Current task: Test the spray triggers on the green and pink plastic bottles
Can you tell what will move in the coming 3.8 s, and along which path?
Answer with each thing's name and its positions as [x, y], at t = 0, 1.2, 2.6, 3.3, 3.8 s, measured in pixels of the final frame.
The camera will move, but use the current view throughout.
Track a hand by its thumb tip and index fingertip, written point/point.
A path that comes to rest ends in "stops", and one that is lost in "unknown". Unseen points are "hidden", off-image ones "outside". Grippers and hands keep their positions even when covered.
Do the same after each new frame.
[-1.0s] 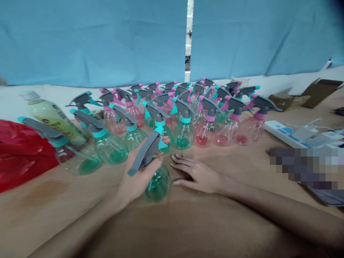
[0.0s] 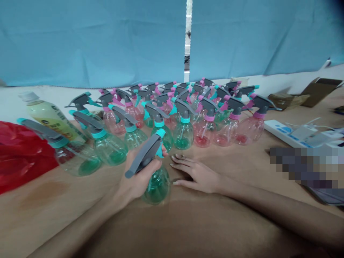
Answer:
left hand: [158, 159]/[166, 156] [163, 158]/[167, 142] [159, 158]/[164, 155] [163, 155]/[165, 150] [166, 167]/[161, 152]

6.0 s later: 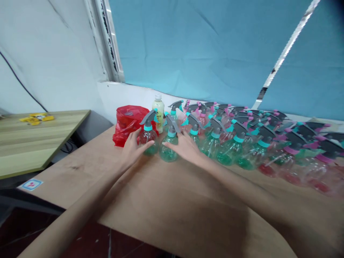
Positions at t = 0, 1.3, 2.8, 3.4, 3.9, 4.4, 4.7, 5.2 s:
green spray bottle with grey and teal trigger: [170, 140] [249, 172] [259, 166] [261, 165] [262, 164] [259, 165] stops
left hand: [153, 141]/[145, 129] [252, 158]/[258, 145] [253, 160]/[262, 152] [255, 162]/[267, 151] [254, 162]/[270, 152] [254, 161]/[266, 150] [255, 161]/[263, 149] [254, 160]/[262, 149]
right hand: [164, 143]/[173, 133] [251, 201]/[242, 178] [250, 198]/[239, 175] [250, 195]/[239, 174] stops

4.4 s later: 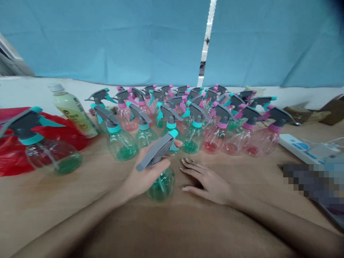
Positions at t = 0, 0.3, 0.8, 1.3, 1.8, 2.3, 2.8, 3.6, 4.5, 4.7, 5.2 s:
left hand: [169, 160]/[181, 143] [170, 159]/[180, 142] [170, 159]/[180, 142] [170, 159]/[179, 142] [168, 160]/[175, 156] [171, 157]/[179, 144] [171, 156]/[179, 143] [170, 161]/[182, 140] [174, 161]/[183, 146] [171, 162]/[183, 148] [167, 164]/[176, 157]

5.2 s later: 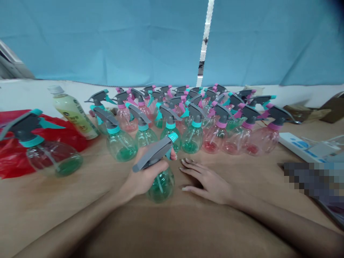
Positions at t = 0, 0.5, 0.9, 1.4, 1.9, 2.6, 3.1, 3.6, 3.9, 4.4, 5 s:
left hand: [166, 164]/[176, 157] [170, 158]/[179, 144] [172, 160]/[179, 145] [171, 159]/[178, 143] [172, 160]/[182, 143] [168, 162]/[179, 152] [168, 163]/[181, 151] [171, 159]/[180, 144] [175, 157]/[181, 145] [172, 159]/[179, 142] [171, 159]/[180, 140]

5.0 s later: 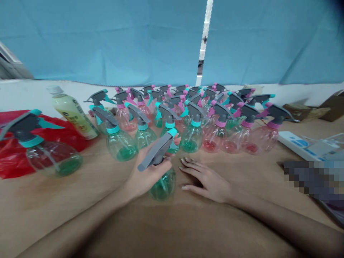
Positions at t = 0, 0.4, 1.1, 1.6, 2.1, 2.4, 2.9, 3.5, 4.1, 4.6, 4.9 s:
green spray bottle with grey and teal trigger: [161, 170] [161, 170] [161, 171] [161, 172] [160, 170] [164, 169] [162, 171] [98, 181] [83, 153] stops
green spray bottle with grey and teal trigger: [118, 138] [118, 138] [118, 138] [118, 138] [118, 138] [118, 138] [118, 138] [118, 138] [118, 138] [117, 146] [118, 146]
left hand: [171, 158]/[179, 139] [170, 159]/[178, 142] [171, 160]/[181, 146] [170, 161]/[181, 152] [169, 159]/[177, 152] [174, 154]/[179, 141] [175, 168]/[171, 146] [96, 193]/[90, 177] [79, 160]/[75, 143] [74, 160]/[67, 141] [33, 177]/[10, 164]
right hand: [185, 191]/[179, 168] [185, 191]/[179, 168] [185, 191]/[180, 168] [185, 191]/[180, 168] [185, 191]/[180, 168] [185, 191]/[180, 168] [185, 190]/[180, 168] [143, 179]/[145, 167] [100, 148]/[117, 130] [96, 151]/[119, 127] [95, 156]/[123, 134]

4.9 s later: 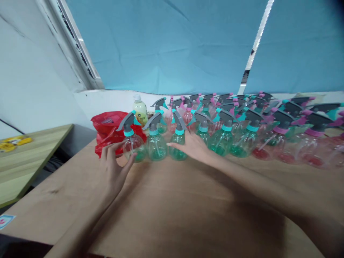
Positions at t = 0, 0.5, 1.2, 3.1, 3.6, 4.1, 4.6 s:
green spray bottle with grey and teal trigger: [155, 140] [155, 139] [155, 138] [178, 131] stops
green spray bottle with grey and teal trigger: [179, 139] [177, 143] [181, 143] [230, 164] [226, 163] [222, 163] [232, 162]
left hand: [136, 152]/[125, 141] [158, 153]/[157, 144] [160, 149]/[161, 140] [237, 151]/[241, 141] unknown
right hand: [168, 144]/[181, 130] [169, 151]/[182, 134] [173, 150]/[188, 132] [250, 185]/[237, 165] stops

